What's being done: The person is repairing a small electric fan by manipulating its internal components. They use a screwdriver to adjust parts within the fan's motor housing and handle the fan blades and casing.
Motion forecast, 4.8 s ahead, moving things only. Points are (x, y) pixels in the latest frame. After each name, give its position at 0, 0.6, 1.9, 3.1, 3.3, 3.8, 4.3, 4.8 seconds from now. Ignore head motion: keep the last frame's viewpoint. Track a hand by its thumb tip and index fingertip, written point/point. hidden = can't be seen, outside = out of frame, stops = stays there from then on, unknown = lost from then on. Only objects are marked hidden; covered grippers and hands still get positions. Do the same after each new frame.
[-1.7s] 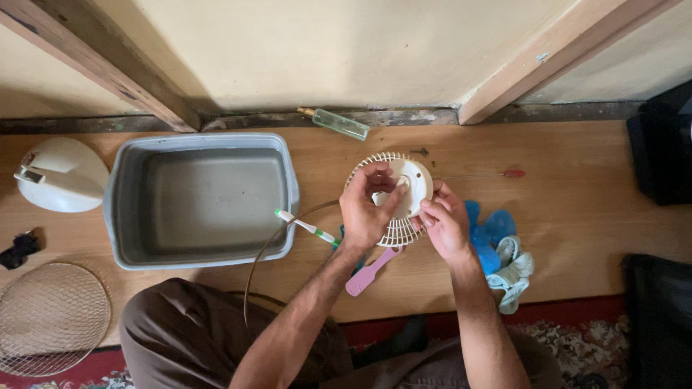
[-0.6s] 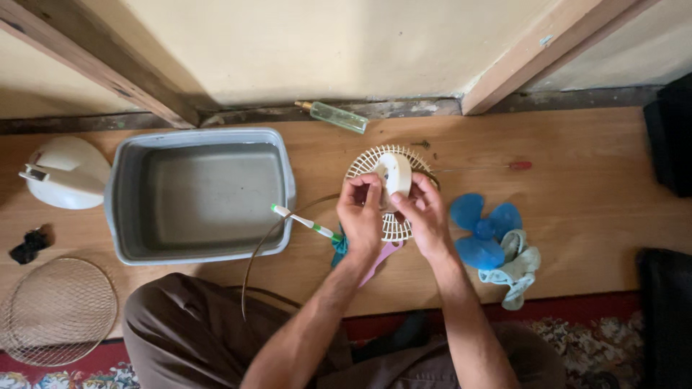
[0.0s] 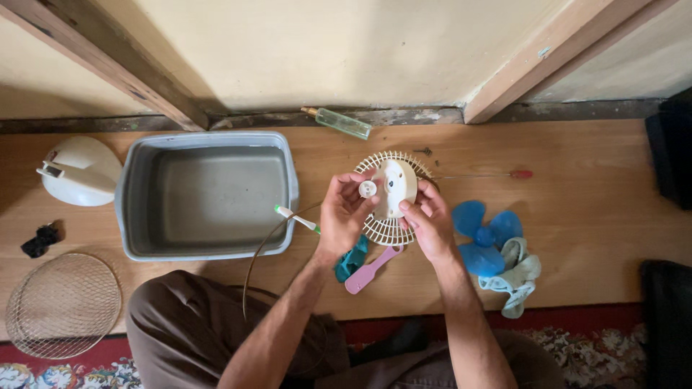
round white plastic motor cover: (397, 187) (396, 188) (394, 190) (400, 192) (398, 190) (391, 192) (396, 187) (382, 176)
small white plastic knob: (368, 189) (375, 188) (383, 185) (393, 183) (395, 183) (401, 186) (401, 179) (388, 162)
left hand: (374, 200)/(365, 182) (379, 193)/(378, 176) (377, 191)/(380, 182) (394, 197)/(379, 182) (391, 194)/(364, 162) (398, 200)/(384, 163) (400, 228)/(388, 155) (387, 208)/(374, 146)
right hand: (405, 205)/(406, 186) (399, 206)/(399, 189) (397, 208)/(396, 189) (420, 202)/(410, 180) (427, 200)/(413, 181) (416, 194)/(410, 191) (418, 189)/(408, 188) (433, 203)/(440, 182)

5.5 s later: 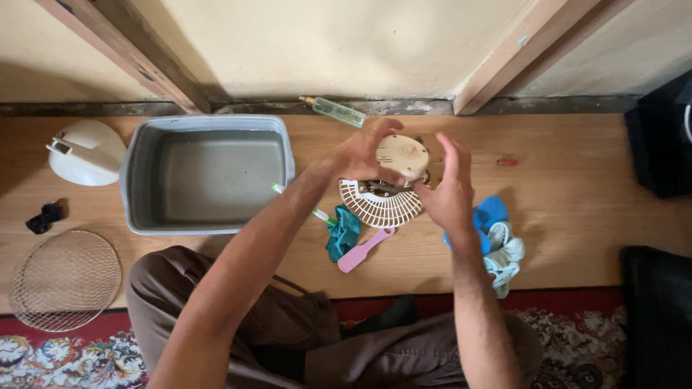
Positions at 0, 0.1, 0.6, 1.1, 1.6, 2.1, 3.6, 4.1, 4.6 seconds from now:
round white plastic motor cover: (402, 158) (407, 162) (403, 149) (400, 147) (384, 148) (359, 146) (351, 146) stops
left hand: (401, 188)/(400, 125) (403, 186)/(411, 124) (382, 138)/(375, 111) (348, 171)/(349, 159) (352, 181)/(347, 144) (360, 170)/(346, 131) (366, 164)/(365, 136) (350, 162)/(349, 136) (346, 176)/(346, 166)
right hand: (409, 180)/(433, 144) (403, 187)/(421, 141) (407, 169)/(414, 142) (394, 165)/(412, 137) (381, 165)/(399, 134) (365, 163)/(362, 125) (372, 125)/(369, 124) (382, 183)/(384, 182) (377, 180)/(376, 180)

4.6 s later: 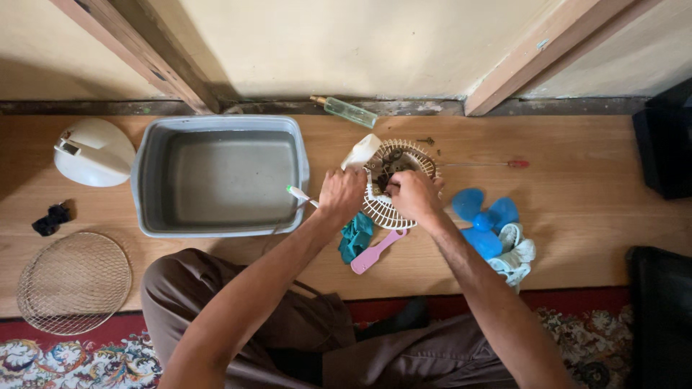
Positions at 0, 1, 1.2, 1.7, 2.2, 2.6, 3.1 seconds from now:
right hand: (389, 189)/(388, 189) (396, 190)/(399, 191) (394, 191)/(393, 189) (387, 187)/(385, 188) (409, 191)/(401, 192) (407, 188)/(400, 187) (377, 179)/(379, 180)

